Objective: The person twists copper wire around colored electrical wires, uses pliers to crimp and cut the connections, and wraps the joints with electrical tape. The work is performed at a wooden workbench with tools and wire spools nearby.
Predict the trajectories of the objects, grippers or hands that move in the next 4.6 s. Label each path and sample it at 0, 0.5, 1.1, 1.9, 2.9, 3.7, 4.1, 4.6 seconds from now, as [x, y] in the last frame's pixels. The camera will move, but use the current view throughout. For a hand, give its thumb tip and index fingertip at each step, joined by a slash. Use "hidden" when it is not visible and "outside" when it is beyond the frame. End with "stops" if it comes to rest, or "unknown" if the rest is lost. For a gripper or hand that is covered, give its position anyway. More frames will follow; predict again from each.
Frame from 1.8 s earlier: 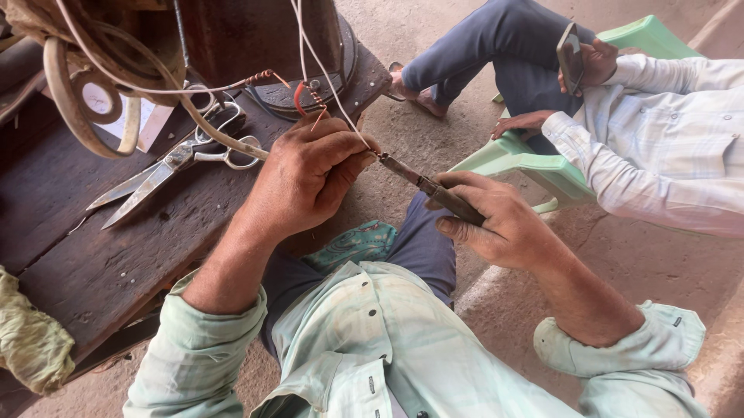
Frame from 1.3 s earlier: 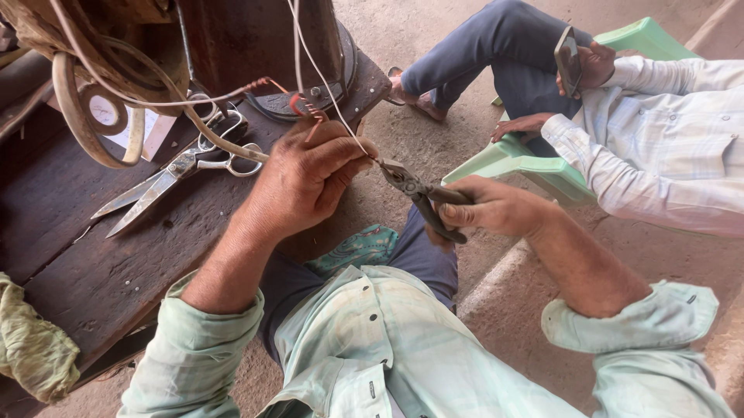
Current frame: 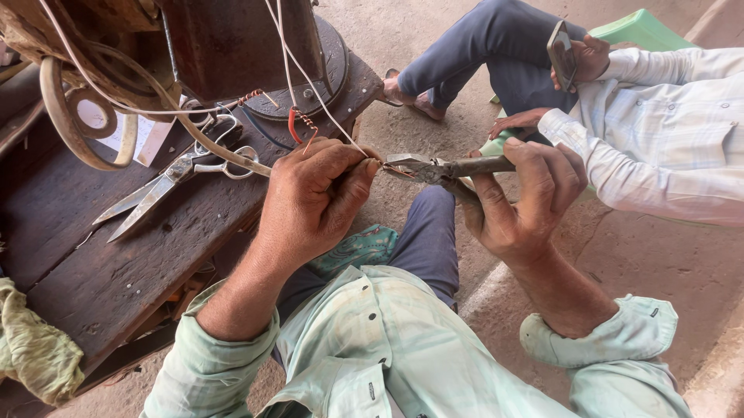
dark-handled pliers: [445, 172] [441, 172] [436, 179] [506, 182] [482, 119] [465, 160] [476, 123] [481, 123]
cable with colored wires spliced to white leads: [305, 135] [303, 130] [294, 131] [324, 126] [362, 105] [389, 106] [384, 108] [379, 111]
left hand: [375, 169]/[371, 163] [373, 165]/[368, 159] [362, 163]/[362, 151] [356, 177]/[337, 148] [380, 110]/[398, 93] [379, 106]/[394, 111] [377, 111]/[394, 95] [374, 112]/[396, 100]
right hand: [453, 187]/[472, 163] [456, 173]/[487, 181] [453, 220]/[479, 199] [506, 227]/[497, 188] [495, 133]/[517, 96] [461, 200]/[454, 179] [462, 174]/[494, 125] [501, 120]/[514, 98]

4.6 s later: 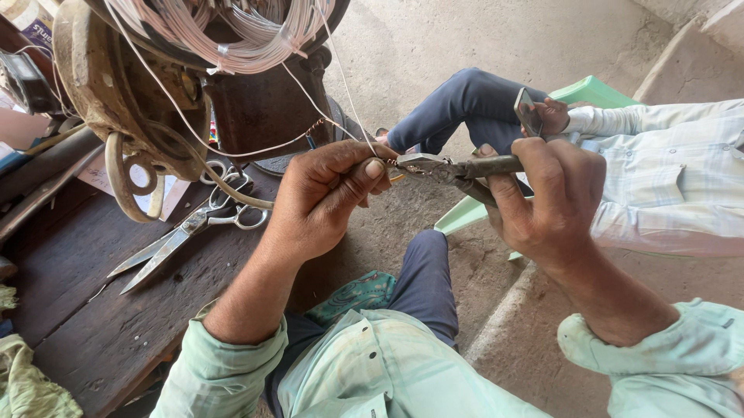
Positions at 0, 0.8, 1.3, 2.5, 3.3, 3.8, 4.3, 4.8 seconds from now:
dark-handled pliers: [463, 173] [475, 169] [466, 172] [467, 160] [464, 159] [464, 164] [457, 172] [531, 157]
cable with colored wires spliced to white leads: [381, 166] [382, 167] [382, 169] [381, 165] [374, 170] [377, 165] [382, 161] [351, 163]
left hand: [377, 167]/[394, 158] [377, 170]/[387, 158] [375, 169]/[390, 165] [375, 168]/[387, 155] [376, 169]/[383, 163] [375, 163]/[381, 156] [382, 154]/[383, 140] [333, 199]/[314, 165]
right hand: [478, 170]/[486, 153] [471, 202]/[496, 160] [487, 171]/[493, 147] [469, 176]/[491, 144] [497, 137]/[499, 114] [466, 173]/[513, 155] [465, 212]/[491, 186] [506, 189]/[522, 156]

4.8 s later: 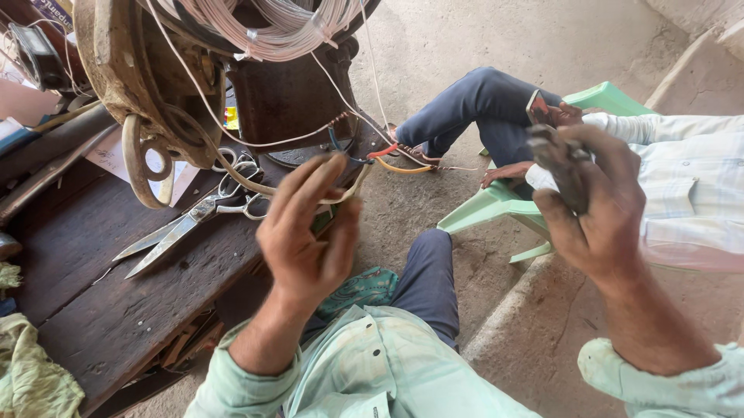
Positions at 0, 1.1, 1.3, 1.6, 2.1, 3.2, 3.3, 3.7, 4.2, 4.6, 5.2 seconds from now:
dark-handled pliers: [560, 163] [435, 222] [409, 219] [398, 216] [381, 243] [380, 243] [377, 246] [406, 215] [390, 224] stops
cable with colored wires spliced to white leads: [375, 159] [355, 163] [346, 164] [340, 163] [347, 164] [350, 172] [350, 171] [350, 176] stops
left hand: [354, 195]/[338, 160] [336, 190]/[339, 184] [330, 191]/[334, 183] [327, 191]/[329, 178] [323, 195]/[326, 188] [320, 200]/[323, 192] [319, 198]/[325, 190] [323, 197]/[326, 189] [314, 199]/[322, 192] stops
right hand: [533, 194]/[549, 161] [443, 257]/[448, 222] [420, 258]/[424, 218] [408, 251]/[419, 218] [417, 262]/[395, 268] [430, 249]/[404, 269] [417, 267]/[405, 281] [405, 253]/[422, 217] [399, 256]/[411, 225] [393, 260]/[411, 227] [400, 263]/[391, 239]

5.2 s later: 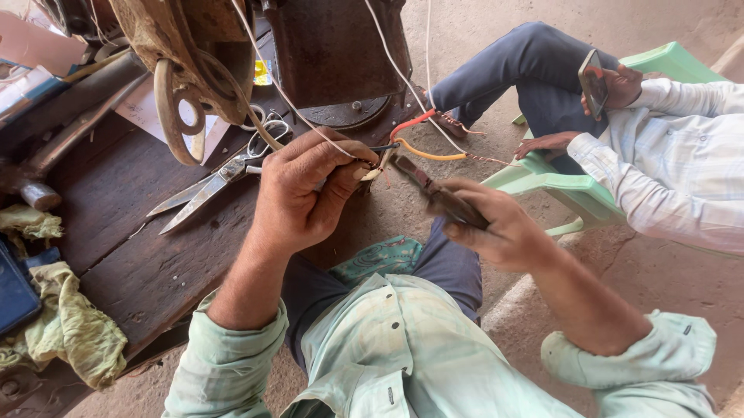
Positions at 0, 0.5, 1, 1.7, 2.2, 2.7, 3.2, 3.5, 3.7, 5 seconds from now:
dark-handled pliers: [437, 193] [450, 179] [452, 178] [367, 241] [240, 212] [239, 215] [245, 217] stops
large metal scissors: [231, 171] [231, 171] [231, 171] [231, 171] [216, 177] [175, 182] [285, 241] [382, 222] [427, 221] [475, 164]
cable with colored wires spliced to white leads: [393, 140] [395, 147] [396, 143] [410, 127] stops
left hand: [364, 164]/[368, 157] [371, 168]/[377, 162] [370, 159]/[375, 152] [296, 184]/[279, 147] [211, 202]/[190, 177] [159, 226]/[130, 197] [248, 278]/[244, 247] [339, 240]/[346, 211] [405, 230]/[415, 196] [469, 154]/[479, 135]
right hand: [443, 233]/[432, 207] [450, 198]/[472, 172] [458, 187]/[490, 184] [383, 269]/[381, 248] [263, 235]/[250, 214] [279, 220]/[271, 200] [345, 246]/[333, 232] [409, 235]/[416, 215] [419, 250]/[440, 228] [459, 238]/[468, 162]

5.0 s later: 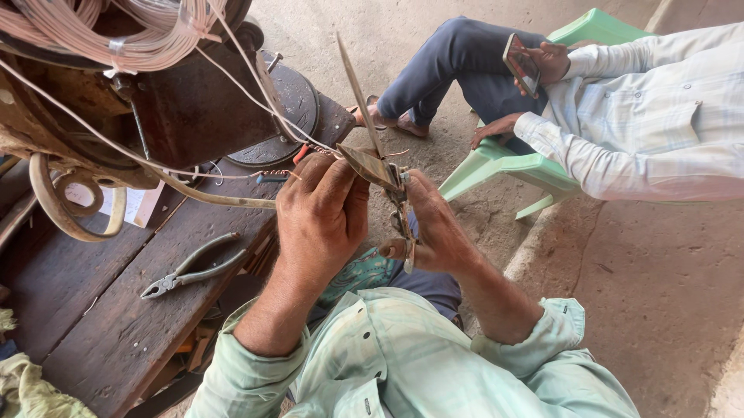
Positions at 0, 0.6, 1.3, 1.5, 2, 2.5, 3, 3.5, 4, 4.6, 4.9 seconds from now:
large metal scissors: [389, 178] [386, 187] [430, 181] [403, 218] [378, 204] [372, 182] [364, 156] [363, 156] [357, 163] [356, 163] [352, 156]
cable with colored wires spliced to white leads: [307, 165] [302, 161] [310, 161] [310, 161] [320, 143] [333, 135] [336, 142] [338, 141] [325, 149] [325, 143] [322, 140]
left hand: [366, 175]/[366, 157] [361, 177]/[355, 159] [334, 190]/[311, 176] [318, 156]/[287, 141] [334, 130]/[313, 121] [332, 134]/[322, 123] [328, 142]/[325, 122] [329, 141]/[322, 132] [309, 136]/[296, 135] [317, 139]/[307, 134] [309, 147]/[314, 144]
right hand: [384, 255]/[385, 176] [379, 239]/[388, 200] [404, 243]/[415, 183] [385, 289]/[385, 215] [356, 286]/[363, 221] [342, 256]/[367, 191] [332, 245]/[365, 159] [335, 248]/[362, 149] [330, 225]/[354, 169] [332, 224]/[355, 186] [328, 237]/[344, 161]

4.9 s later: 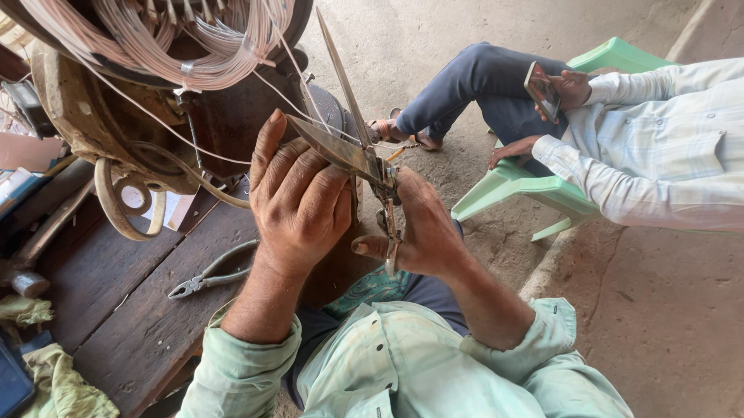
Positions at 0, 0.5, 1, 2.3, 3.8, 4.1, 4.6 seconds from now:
large metal scissors: [381, 173] [386, 175] [397, 178] [389, 170] [372, 216] [352, 200] [346, 195]
cable with colored wires spliced to white leads: [358, 157] [363, 160] [357, 163] [347, 176] [327, 190] [320, 198] [318, 197]
left hand: [343, 162]/[349, 160] [345, 159]/[350, 162] [347, 151]/[347, 153] [338, 164]/[342, 164] [309, 191]/[311, 170] [312, 206]/[313, 184] [308, 209]/[310, 185]
right hand: [354, 249]/[372, 177] [368, 227]/[385, 191] [380, 248]/[390, 216] [390, 239]/[407, 164] [348, 285]/[377, 221] [326, 273]/[357, 201] [324, 271]/[351, 184]

